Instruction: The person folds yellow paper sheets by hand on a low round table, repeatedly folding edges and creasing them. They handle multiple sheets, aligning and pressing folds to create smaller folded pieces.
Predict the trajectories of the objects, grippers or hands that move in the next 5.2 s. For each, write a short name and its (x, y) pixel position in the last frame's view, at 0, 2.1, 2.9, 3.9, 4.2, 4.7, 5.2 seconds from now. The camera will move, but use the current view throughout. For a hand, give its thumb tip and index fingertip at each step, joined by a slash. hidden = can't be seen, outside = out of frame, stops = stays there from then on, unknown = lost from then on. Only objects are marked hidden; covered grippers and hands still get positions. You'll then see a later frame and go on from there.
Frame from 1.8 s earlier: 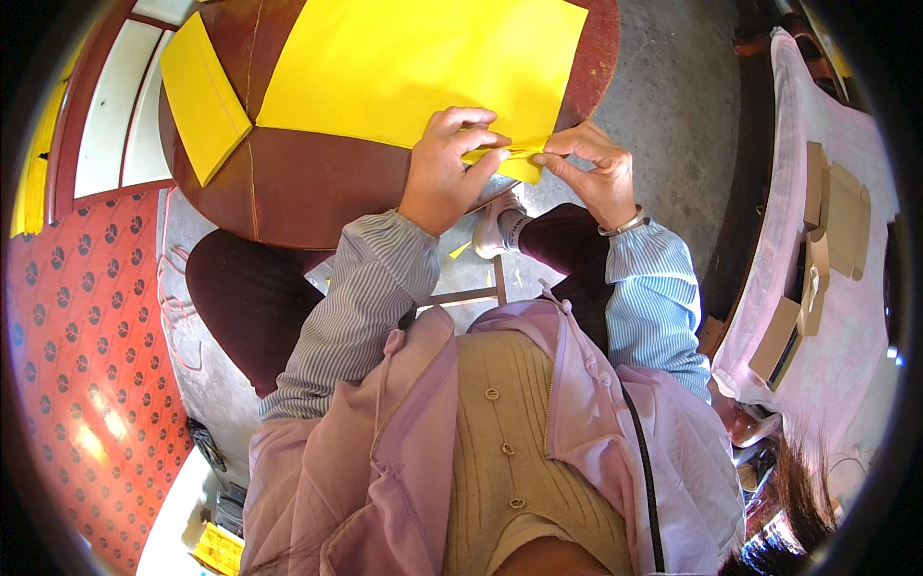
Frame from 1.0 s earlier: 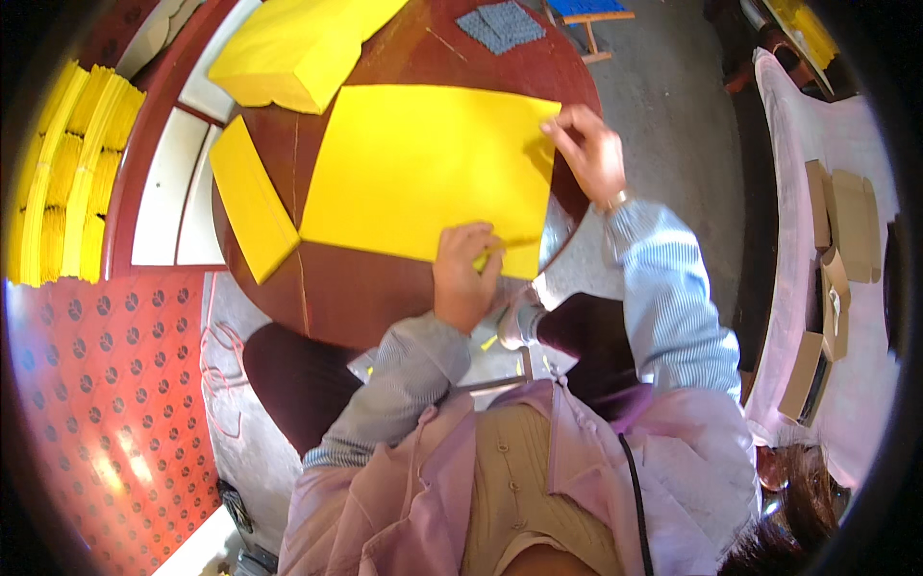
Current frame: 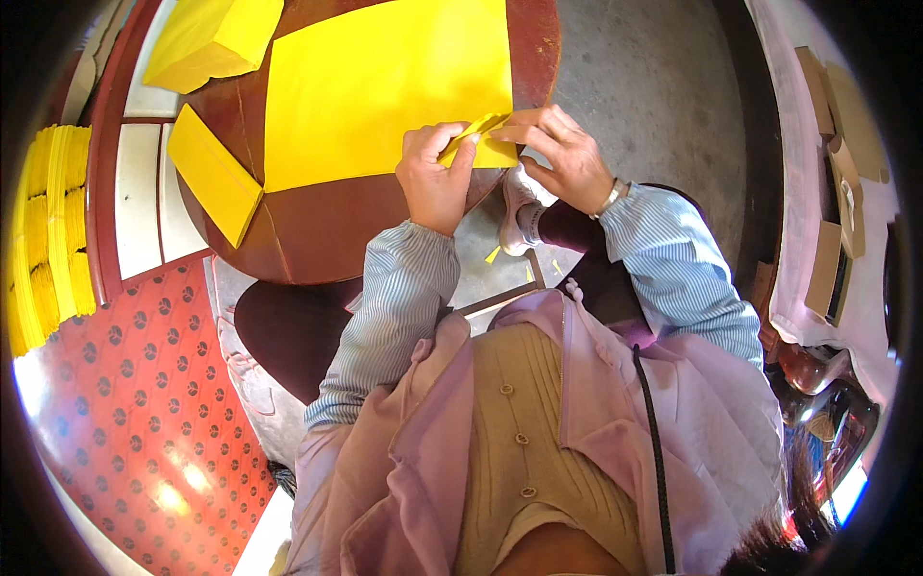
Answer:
thin stack of large yellow paper sheets: (392, 89) (392, 96) (391, 97) (391, 97) (392, 97) (394, 92) (420, 121)
left hand: (472, 139)/(460, 128) (473, 150)/(467, 139) (471, 160)/(477, 150) (479, 168)/(475, 148) (481, 169)/(475, 148) (493, 192)/(489, 164) (530, 229)/(530, 193)
right hand: (528, 158)/(509, 139) (516, 149)/(516, 135) (518, 153)/(522, 144) (515, 153)/(520, 141) (516, 153)/(520, 142) (546, 130)/(552, 128) (531, 149)/(553, 129)

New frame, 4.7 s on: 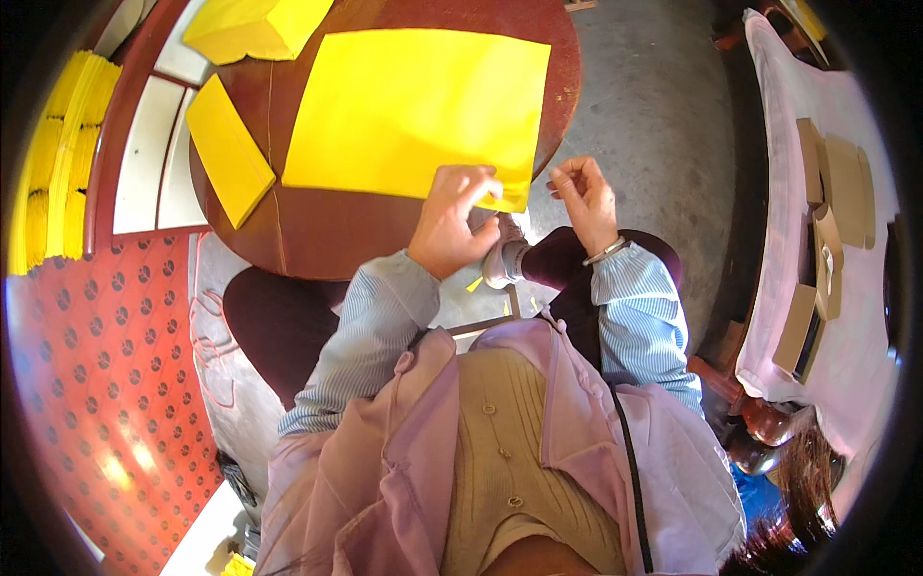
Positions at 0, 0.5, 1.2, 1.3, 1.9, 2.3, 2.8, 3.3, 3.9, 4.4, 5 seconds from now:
thin stack of large yellow paper sheets: (421, 111) (437, 143) (442, 141) (447, 136) (459, 152) (411, 50) (390, 54) (374, 73) (429, 135) (423, 129) (423, 128)
left hand: (493, 221)/(494, 194) (521, 260)/(527, 227) (357, 286)/(371, 273) (368, 277)/(397, 264) (365, 141)/(366, 146) (299, 91)/(306, 80) (315, 122)/(311, 107) (297, 101)/(302, 86) (338, 126)/(338, 120) (318, 95)/(311, 79) (323, 93)/(321, 91)
right hand: (549, 172)/(554, 171) (532, 187)/(555, 172) (552, 170)/(554, 164) (561, 171)/(558, 167) (562, 148)/(555, 143) (575, 77)/(559, 66) (545, 105)/(540, 89) (564, 92)/(546, 90) (534, 120)/(548, 98) (548, 126)/(559, 82) (542, 122)/(556, 80)

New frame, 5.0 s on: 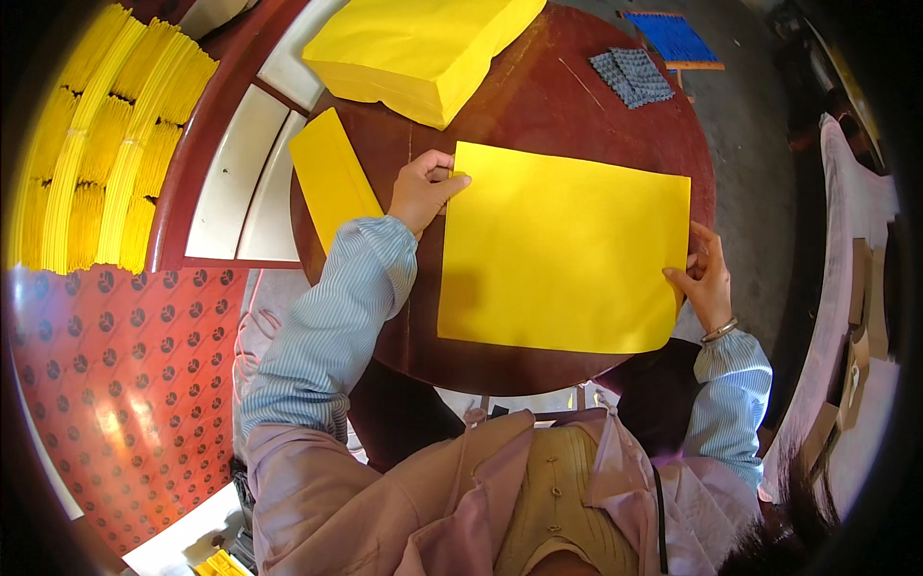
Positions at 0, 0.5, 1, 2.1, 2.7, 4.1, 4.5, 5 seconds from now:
thin stack of large yellow paper sheets: (565, 249) (563, 250) (563, 247) (552, 233) stops
left hand: (466, 178)/(460, 172) (457, 175)/(449, 184) (442, 176)/(431, 173) (419, 147)/(413, 143) (410, 229)/(387, 202) (410, 288)/(409, 272) (414, 290)/(417, 280) (420, 291)/(417, 279)
right hand: (668, 265)/(687, 224) (674, 259)/(691, 227) (669, 266)/(689, 230) (652, 312)/(675, 266) (652, 318)/(652, 302) (651, 309)/(646, 309) (657, 304)/(653, 308) (658, 305)/(654, 308)

